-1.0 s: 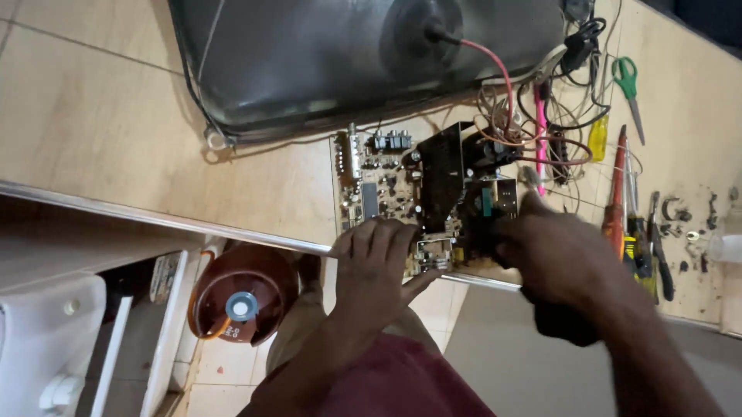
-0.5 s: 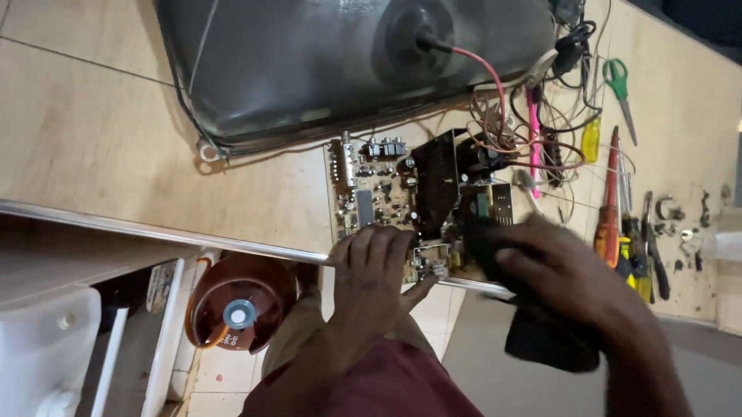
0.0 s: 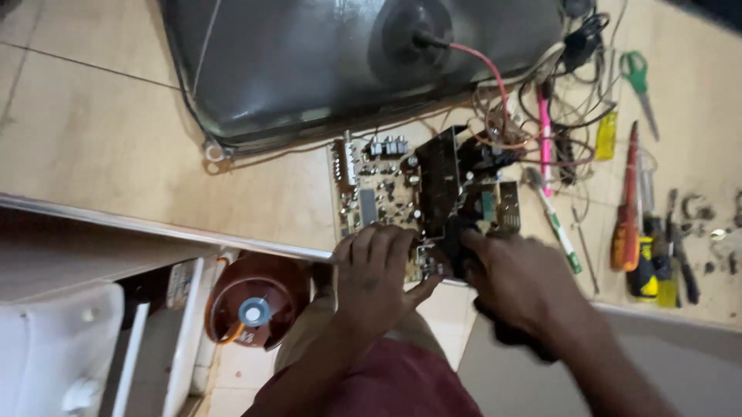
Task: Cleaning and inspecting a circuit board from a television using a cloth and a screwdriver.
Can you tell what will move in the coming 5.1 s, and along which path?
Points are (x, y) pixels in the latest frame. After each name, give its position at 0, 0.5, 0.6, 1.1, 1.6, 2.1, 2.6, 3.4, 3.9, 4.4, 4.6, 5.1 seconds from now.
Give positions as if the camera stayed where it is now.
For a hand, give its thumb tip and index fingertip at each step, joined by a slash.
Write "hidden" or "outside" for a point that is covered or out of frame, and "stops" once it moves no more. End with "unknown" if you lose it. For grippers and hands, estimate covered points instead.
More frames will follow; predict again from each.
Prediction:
black cloth: (493, 295) (500, 305) (500, 296) (548, 289) (478, 293) (473, 238) (469, 236) (526, 219) (546, 326) (486, 268) (481, 267) (565, 325)
left hand: (436, 274)/(405, 233) (437, 275)/(410, 232) (437, 275)/(410, 232) (436, 288)/(405, 232) (436, 281)/(410, 228) (429, 286)/(407, 233) (429, 286)/(408, 235) (427, 290)/(401, 239) (425, 287)/(401, 236) (458, 230)/(433, 196) (453, 201)/(426, 187) (447, 202)/(417, 181)
right hand: (468, 260)/(467, 246) (450, 260)/(461, 236) (451, 243)/(459, 237) (541, 290)/(518, 272) (469, 261)/(457, 226) (500, 263)/(459, 232) (475, 257)/(461, 219) (468, 256)/(462, 246) (572, 343)/(506, 300) (496, 264)/(474, 218) (488, 251)/(457, 212) (596, 343)/(525, 309)

